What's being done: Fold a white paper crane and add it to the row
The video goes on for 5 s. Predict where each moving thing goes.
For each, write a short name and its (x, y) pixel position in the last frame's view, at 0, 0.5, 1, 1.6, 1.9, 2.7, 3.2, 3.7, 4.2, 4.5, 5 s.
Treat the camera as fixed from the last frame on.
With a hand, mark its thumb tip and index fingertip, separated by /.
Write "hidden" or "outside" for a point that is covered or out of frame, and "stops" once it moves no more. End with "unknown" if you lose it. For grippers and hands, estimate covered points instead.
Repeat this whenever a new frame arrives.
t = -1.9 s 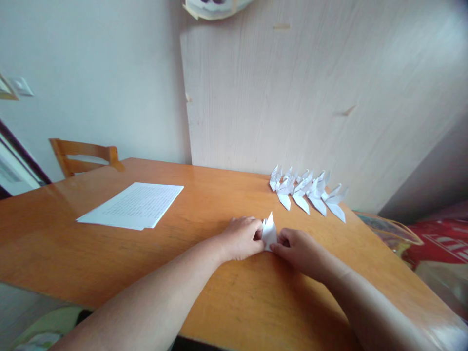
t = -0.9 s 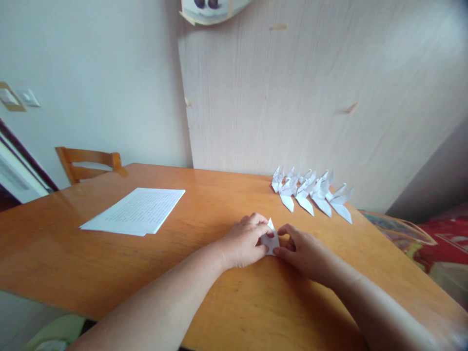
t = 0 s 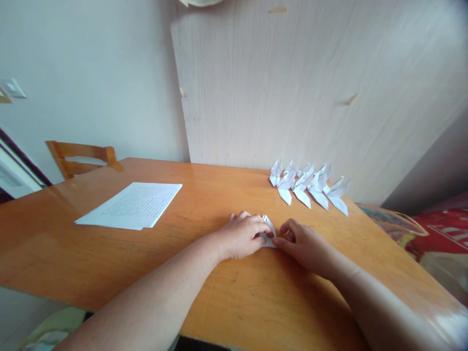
white folded paper crane: (268, 235) (269, 234) (269, 218) (272, 217) (263, 217) (258, 223) (261, 227) (264, 229) (260, 226) (256, 219) (252, 216)
left hand: (266, 238)/(273, 240) (267, 249)/(273, 241) (266, 222)/(274, 221) (264, 206)/(270, 212) (258, 198)/(261, 204) (255, 200)/(250, 212) (257, 202)/(252, 214) (264, 209)/(259, 219) (261, 206)/(256, 216) (255, 200)/(251, 211) (250, 198)/(246, 208)
right hand: (277, 240)/(282, 238) (278, 238)/(282, 238) (281, 229)/(279, 219) (279, 215)/(275, 222) (268, 210)/(267, 220) (260, 211)/(267, 229) (263, 211)/(269, 229) (252, 231)/(256, 240) (252, 234)/(254, 244) (254, 227)/(251, 245) (255, 227)/(249, 241)

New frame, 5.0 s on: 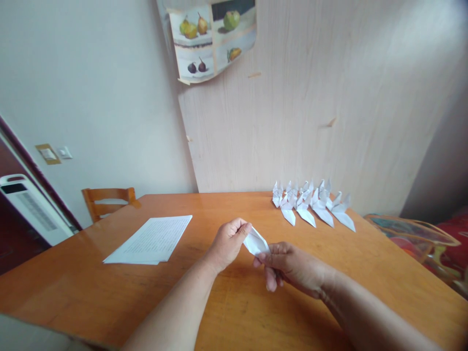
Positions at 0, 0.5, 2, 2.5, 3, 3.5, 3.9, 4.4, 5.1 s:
white folded paper crane: (256, 243) (248, 237) (250, 241) (252, 238) (252, 246) (261, 250) (262, 247) (263, 239) (259, 236)
left hand: (252, 225)/(250, 235) (242, 218)/(239, 229) (245, 222)/(243, 231) (239, 215)/(249, 226) (250, 226)/(247, 236) (247, 221)/(256, 239) (255, 227)/(253, 241) (251, 225)/(256, 234) (252, 227)/(253, 237)
right hand: (258, 253)/(256, 268) (269, 233)/(267, 257) (260, 243)/(259, 259) (261, 248)/(264, 260) (258, 251)/(262, 266) (264, 241)/(270, 256) (266, 238)/(270, 253) (268, 235)/(267, 244) (266, 238)/(263, 241)

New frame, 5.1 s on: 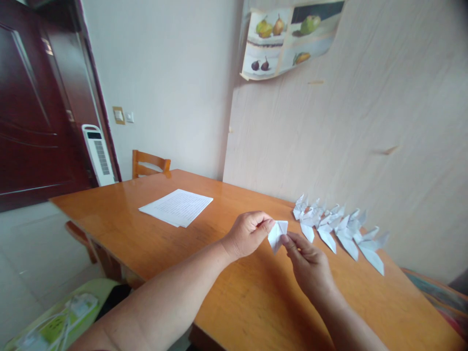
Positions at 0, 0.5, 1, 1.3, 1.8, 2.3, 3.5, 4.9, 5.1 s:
white folded paper crane: (277, 234) (273, 244) (272, 255) (278, 251) (277, 254) (281, 262) (281, 261) (278, 250) (281, 248)
left hand: (274, 223)/(272, 232) (276, 223)/(274, 230) (280, 230)/(274, 238) (277, 223)/(279, 236) (280, 232)/(274, 241) (284, 238)/(277, 245) (284, 235)/(279, 245) (272, 220)/(273, 242) (273, 221)/(273, 243)
right hand: (283, 239)/(278, 241) (281, 242)/(276, 250) (280, 241)/(278, 255) (284, 238)/(283, 253) (287, 237)/(285, 252) (288, 239)/(292, 257) (288, 235)/(293, 257) (288, 239)/(280, 240) (289, 236)/(283, 241)

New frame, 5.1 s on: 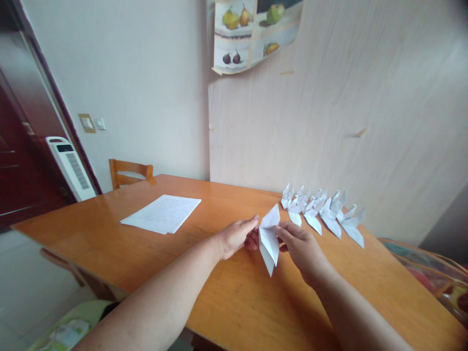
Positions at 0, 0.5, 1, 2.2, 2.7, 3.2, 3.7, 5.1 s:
white folded paper crane: (269, 239) (268, 234) (264, 244) (264, 253) (263, 253) (261, 253) (262, 249) (265, 245)
left hand: (258, 215)/(262, 236) (257, 230)/(259, 225) (263, 249)/(266, 244) (256, 243)/(261, 232) (263, 239)/(263, 235) (264, 238)/(264, 237) (261, 239)/(260, 240) (263, 240)/(259, 240)
right hand: (275, 227)/(270, 232) (276, 230)/(272, 236) (277, 241)/(273, 233) (276, 249)/(268, 241) (276, 243)/(269, 238) (270, 238)/(271, 240) (271, 242)/(269, 246) (273, 243)/(275, 248)

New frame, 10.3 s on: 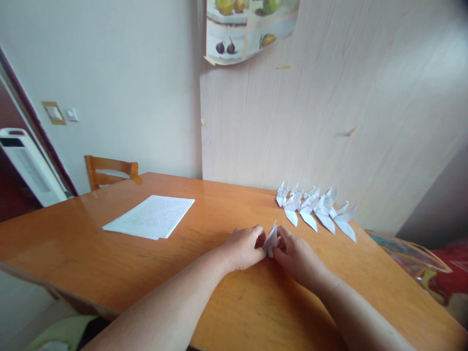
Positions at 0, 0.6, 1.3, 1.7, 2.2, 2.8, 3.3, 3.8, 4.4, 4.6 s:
white folded paper crane: (271, 242) (270, 243) (271, 244) (272, 244) (266, 247) stops
left hand: (266, 251)/(265, 246) (265, 255)/(267, 249) (269, 258)/(267, 248) (272, 260)/(267, 249) (269, 239)/(271, 234) (265, 239)/(270, 242) (265, 239)/(268, 241) (265, 239)/(267, 240) (260, 240)/(263, 240) (258, 240)/(260, 242)
right hand: (276, 248)/(276, 246) (275, 249)/(272, 247) (276, 248)/(274, 245) (277, 245)/(276, 244) (278, 242)/(279, 244) (275, 243)/(276, 245) (276, 237)/(281, 239) stops

